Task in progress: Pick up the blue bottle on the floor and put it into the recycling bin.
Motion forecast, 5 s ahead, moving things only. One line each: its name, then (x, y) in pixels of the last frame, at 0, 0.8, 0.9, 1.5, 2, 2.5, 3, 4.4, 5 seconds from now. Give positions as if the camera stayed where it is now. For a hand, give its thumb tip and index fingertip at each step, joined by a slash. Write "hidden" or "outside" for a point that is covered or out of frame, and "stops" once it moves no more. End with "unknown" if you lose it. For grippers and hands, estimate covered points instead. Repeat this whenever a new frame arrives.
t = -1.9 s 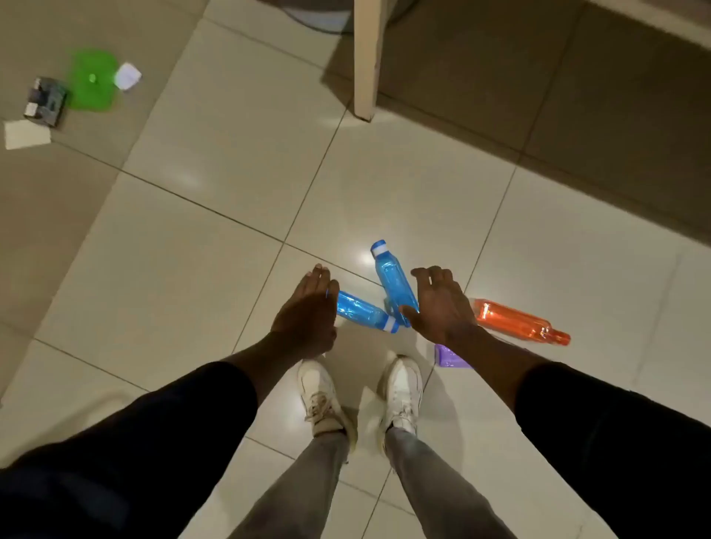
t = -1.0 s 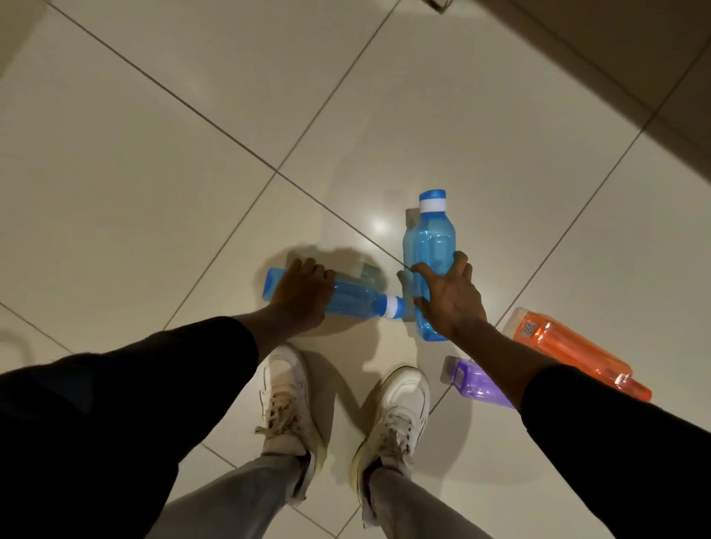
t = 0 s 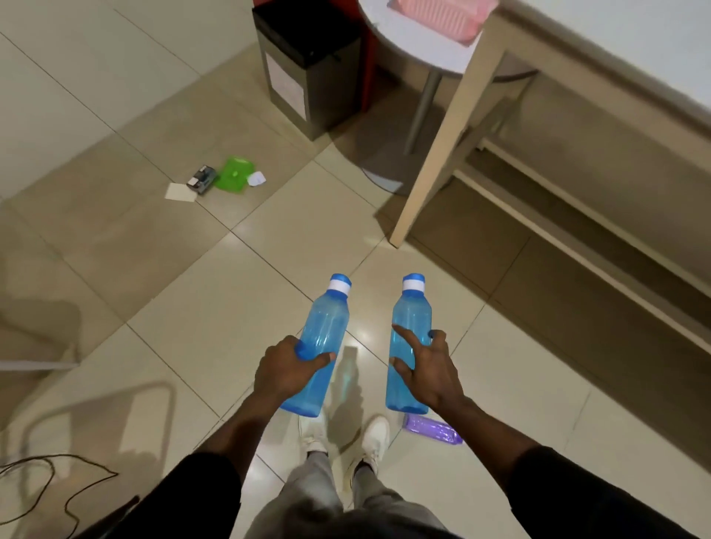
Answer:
blue bottle with white neck band: (319, 345) (278, 258) (281, 235) (266, 125) (229, 64) (219, 11) outside outside outside
blue bottle with white neck band: (410, 342) (378, 244) (376, 220) (346, 134) (308, 71) (286, 29) outside outside outside
left hand: (332, 350)/(301, 352) (294, 262)/(265, 268) (296, 243)/(267, 249) (282, 132)/(252, 147) (241, 72)/(218, 86) (234, 27)/(216, 46) outside/(234, 6) outside (297, 15)/(302, 9)
right hand: (391, 356)/(398, 325) (364, 248)/(375, 222) (364, 227)/(373, 202) (336, 140)/(341, 121) (297, 77)/(305, 62) (276, 36)/(287, 26) (293, 1)/outside outside (310, 7)/(329, 17)

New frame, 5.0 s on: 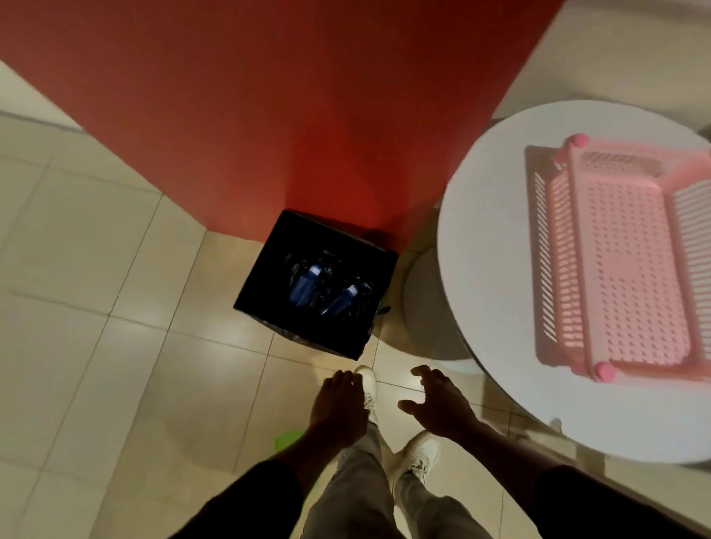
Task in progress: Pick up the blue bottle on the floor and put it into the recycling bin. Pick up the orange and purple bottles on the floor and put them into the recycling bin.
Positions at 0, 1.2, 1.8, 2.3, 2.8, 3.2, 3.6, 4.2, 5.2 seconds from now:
left hand: (374, 405)/(362, 367) outside outside outside outside outside outside outside outside
right hand: (402, 405)/(419, 373) outside outside outside outside outside outside outside outside

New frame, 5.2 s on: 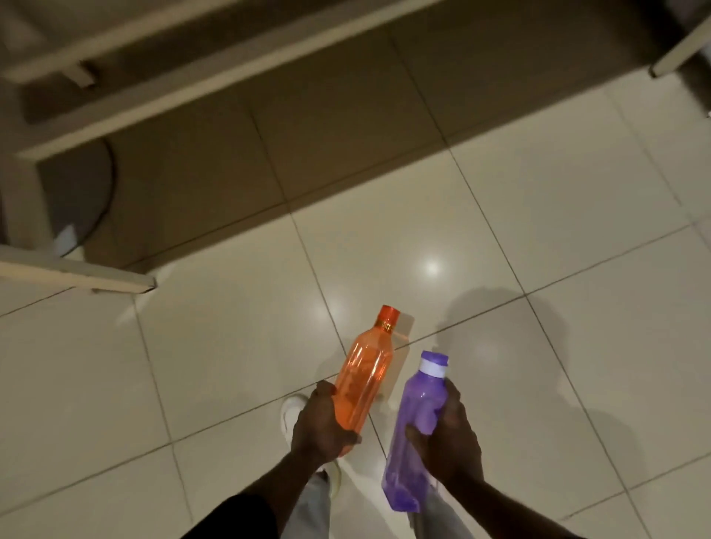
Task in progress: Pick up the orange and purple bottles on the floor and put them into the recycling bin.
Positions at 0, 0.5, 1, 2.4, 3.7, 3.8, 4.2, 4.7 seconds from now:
orange bottle: (362, 376) (183, 534) outside outside outside outside outside outside
purple bottle: (414, 433) outside outside outside outside outside outside outside
left hand: (369, 441)/(337, 394) outside outside outside outside outside outside outside
right hand: (399, 428)/(436, 385) outside/(401, 384) outside outside outside outside outside outside

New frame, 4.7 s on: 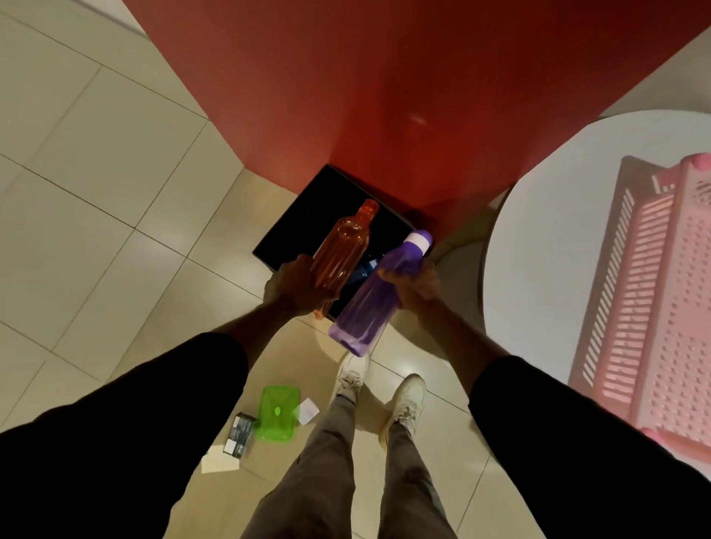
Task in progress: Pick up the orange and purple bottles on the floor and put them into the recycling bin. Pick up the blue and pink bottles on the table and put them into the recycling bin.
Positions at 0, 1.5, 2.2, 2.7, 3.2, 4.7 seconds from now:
orange bottle: (339, 257) (353, 271) hidden hidden hidden hidden
purple bottle: (379, 295) (404, 319) hidden hidden hidden hidden
left hand: (342, 292)/(319, 264) (409, 430)/(440, 371) outside outside outside unknown
right hand: (382, 269)/(410, 261) (455, 475)/(500, 462) outside outside outside unknown

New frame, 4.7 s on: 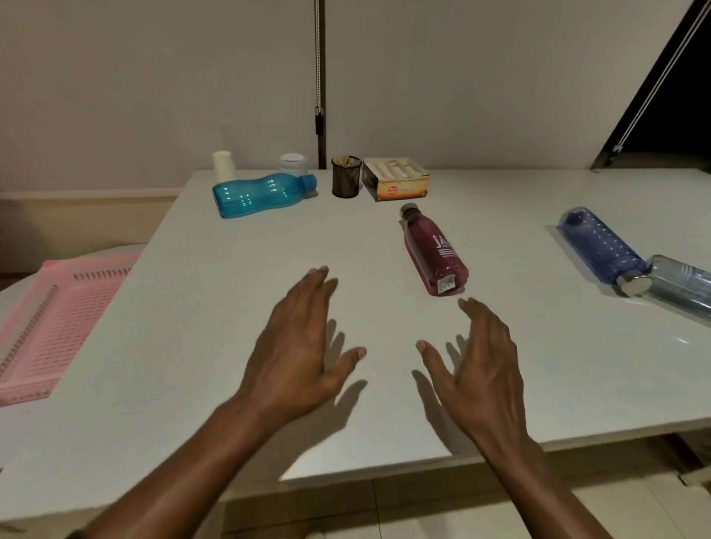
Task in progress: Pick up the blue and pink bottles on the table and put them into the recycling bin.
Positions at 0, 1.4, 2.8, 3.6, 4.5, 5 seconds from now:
curvy teal-blue bottle: (262, 193) (270, 204) outside outside outside outside
dark pink bottle with metal cap: (433, 251) (408, 238) (117, 525) hidden outside outside
left hand: (362, 340)/(331, 270) (265, 222)/(247, 192) outside unknown
right hand: (424, 341)/(463, 302) (402, 273)/(429, 240) outside/(158, 478) unknown

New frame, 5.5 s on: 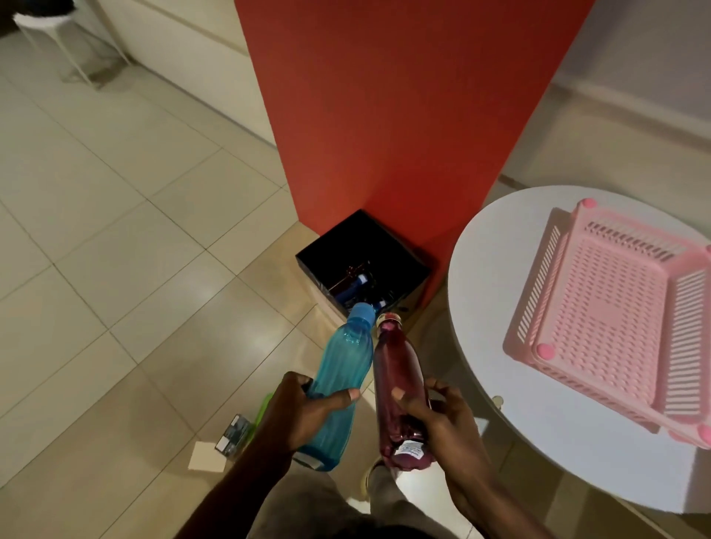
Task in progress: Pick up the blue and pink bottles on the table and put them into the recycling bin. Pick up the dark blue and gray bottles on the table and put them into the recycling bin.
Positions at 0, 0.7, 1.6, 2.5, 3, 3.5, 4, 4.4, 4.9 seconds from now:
curvy teal-blue bottle: (338, 385) (342, 325) (356, 282) (356, 282) hidden hidden hidden hidden hidden
dark pink bottle with metal cap: (401, 391) (377, 306) (373, 257) hidden hidden hidden hidden hidden hidden
left hand: (362, 390)/(332, 396) (362, 286)/(343, 286) (358, 301)/(358, 274) (415, 414)/(453, 381) outside outside outside outside outside
right hand: (395, 397)/(418, 377) (367, 287)/(390, 300) (362, 312)/(390, 301) (447, 452)/(490, 488) outside outside outside outside outside

